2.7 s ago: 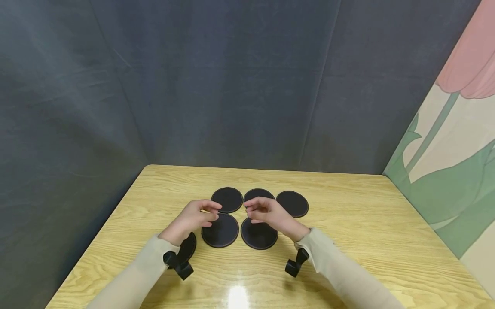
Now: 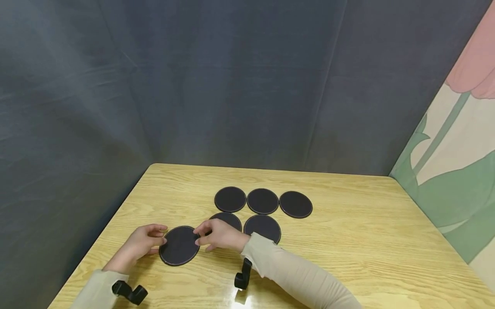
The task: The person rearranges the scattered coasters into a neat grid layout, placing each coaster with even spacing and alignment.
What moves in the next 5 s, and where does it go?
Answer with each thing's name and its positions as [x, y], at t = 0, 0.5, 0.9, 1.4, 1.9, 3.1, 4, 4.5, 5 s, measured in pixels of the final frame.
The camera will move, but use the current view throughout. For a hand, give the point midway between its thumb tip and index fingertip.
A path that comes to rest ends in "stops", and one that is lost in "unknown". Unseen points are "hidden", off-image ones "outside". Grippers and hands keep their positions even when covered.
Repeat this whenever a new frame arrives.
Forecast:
round black coaster: [179, 245] [179, 245] [178, 245] [178, 242] [182, 237] [204, 228] [242, 220] [258, 221] [272, 224]
left hand: [172, 235] [172, 237] [172, 237] [171, 234] [175, 228] [195, 218] [232, 213] [249, 214] [262, 217]
right hand: [199, 239] [196, 240] [195, 239] [196, 238] [201, 232] [224, 222] [263, 215] [279, 217] [293, 219]

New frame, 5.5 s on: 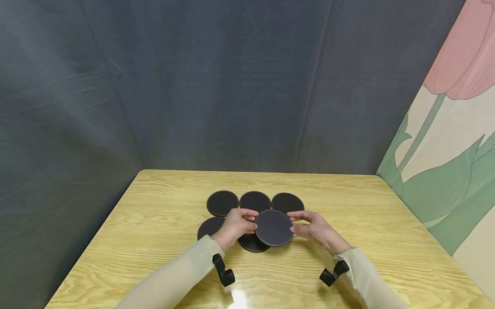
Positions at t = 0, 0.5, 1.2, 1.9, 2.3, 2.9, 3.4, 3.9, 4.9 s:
round black coaster: [275, 227] [279, 230] [290, 234] [296, 235] stops
left hand: [264, 221] [269, 223] [280, 227] [286, 229] stops
right hand: [294, 223] [301, 225] [308, 230] [315, 232] stops

